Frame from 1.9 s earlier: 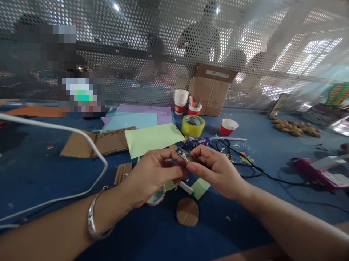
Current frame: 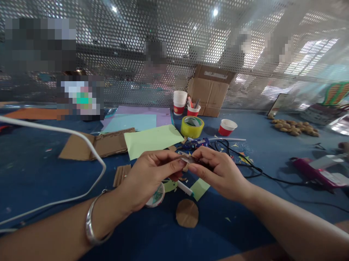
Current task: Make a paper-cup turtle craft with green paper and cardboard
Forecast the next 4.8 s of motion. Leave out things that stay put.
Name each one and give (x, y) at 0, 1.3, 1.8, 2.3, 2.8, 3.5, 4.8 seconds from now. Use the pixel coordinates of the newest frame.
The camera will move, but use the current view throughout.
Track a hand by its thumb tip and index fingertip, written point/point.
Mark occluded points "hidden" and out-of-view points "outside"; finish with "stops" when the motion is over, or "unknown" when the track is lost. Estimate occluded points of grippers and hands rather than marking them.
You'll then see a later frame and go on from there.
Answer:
right hand: (187, 166)/(194, 168) (188, 171)/(194, 171) (191, 160)/(198, 166) (188, 170)/(193, 171) (188, 168)/(194, 172) (190, 165)/(200, 171) (188, 168)/(196, 171)

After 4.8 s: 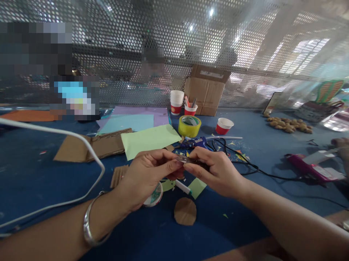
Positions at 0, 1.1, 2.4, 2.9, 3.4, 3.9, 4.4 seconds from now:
left hand: (186, 161)/(183, 163) (187, 164)/(186, 168) (189, 167)/(186, 169) (187, 162)/(185, 164) (187, 163)/(185, 166) stops
right hand: (184, 167)/(193, 169) (185, 167)/(196, 172) (185, 169)/(199, 173) (185, 168)/(197, 171) (186, 167)/(202, 174) (186, 167)/(200, 172) (190, 158)/(203, 168)

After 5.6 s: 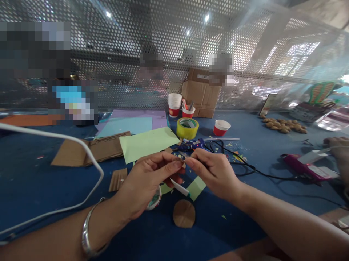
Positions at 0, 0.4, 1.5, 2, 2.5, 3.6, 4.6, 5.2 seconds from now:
left hand: (184, 161)/(184, 168) (176, 165)/(183, 161) (185, 163)/(181, 165) (183, 160)/(181, 161) (184, 161)/(181, 164) (182, 161)/(181, 163) (181, 160)/(178, 161) (184, 162)/(179, 164)
right hand: (187, 160)/(198, 170) (181, 163)/(190, 167) (186, 160)/(196, 169) (183, 166)/(190, 173) (182, 167)/(193, 175) (182, 167)/(192, 174) (186, 157)/(197, 169) (183, 167)/(194, 174)

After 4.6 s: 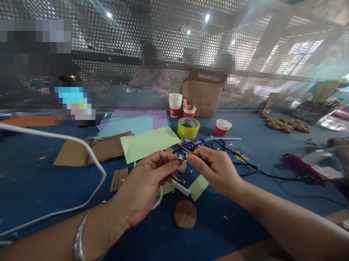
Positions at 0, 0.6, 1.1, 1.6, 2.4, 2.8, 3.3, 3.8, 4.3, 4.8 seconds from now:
small cardboard disc: (182, 165) (180, 166) (179, 167) (181, 163) (149, 200) (148, 198) (149, 196) stops
scissors with dark red handles: (193, 154) (188, 164) (188, 164) (193, 151) (190, 169) (190, 169) (189, 171) (189, 169) (189, 170) hidden
white marker with teal band: (182, 188) (182, 188) (182, 188) (182, 188) (182, 188) (182, 188) (182, 188) (182, 188) (182, 188) (172, 184)
left hand: (182, 160)/(179, 161) (185, 162)/(180, 164) (185, 162)/(183, 165) (181, 157)/(184, 164) (154, 192)/(153, 196) (151, 187)/(147, 184) (151, 190)/(148, 179) (147, 217)/(152, 195) (145, 220)/(155, 197) unknown
right hand: (187, 157)/(198, 169) (184, 167)/(195, 174) (184, 167)/(196, 175) (189, 153)/(202, 166) (182, 170)/(195, 172) (183, 170)/(195, 172) (182, 172)/(193, 171) (182, 171)/(193, 170) (184, 173)/(192, 168) (181, 191)/(172, 190)

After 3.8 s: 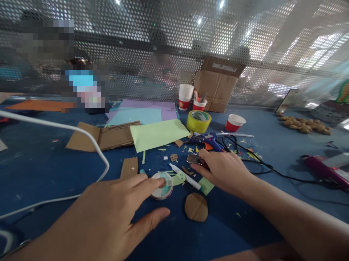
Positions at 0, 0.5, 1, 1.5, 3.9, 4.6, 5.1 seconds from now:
scissors with dark red handles: (201, 162) (200, 163) hidden hidden (208, 168) stops
grey pen: (203, 98) (203, 98) (203, 98) (203, 98) (204, 99) (191, 144) (217, 119)
translucent pen cap: hidden hidden hidden hidden (195, 114) (162, 165) (141, 171)
right hand: (194, 163)/(205, 163) (196, 165)/(204, 161) (194, 183)/(184, 180) (192, 185)/(192, 185) (213, 88)/(210, 80) (189, 139)/(184, 148) (227, 103)/(223, 116)

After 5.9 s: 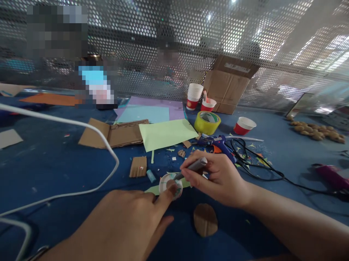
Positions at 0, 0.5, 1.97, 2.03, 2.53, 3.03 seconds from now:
grey pen: (191, 168) (191, 169) (191, 169) (192, 174) (184, 181) (191, 174)
left hand: (164, 211)/(178, 190) (165, 205)/(173, 198) (151, 199)/(165, 204) (152, 198)/(165, 205) (153, 198)/(165, 202) (147, 207)/(170, 194)
right hand: (183, 174)/(182, 173) (184, 175)/(184, 175) (184, 175)/(177, 170) (182, 179)/(174, 173) (178, 187)/(166, 182) (181, 180)/(171, 174)

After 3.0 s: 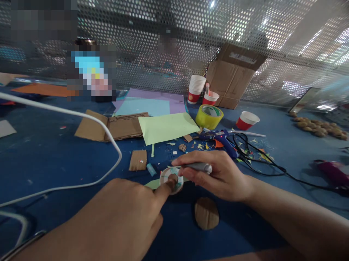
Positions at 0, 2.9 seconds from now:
left hand: (147, 201)/(171, 188) (154, 217)/(169, 194)

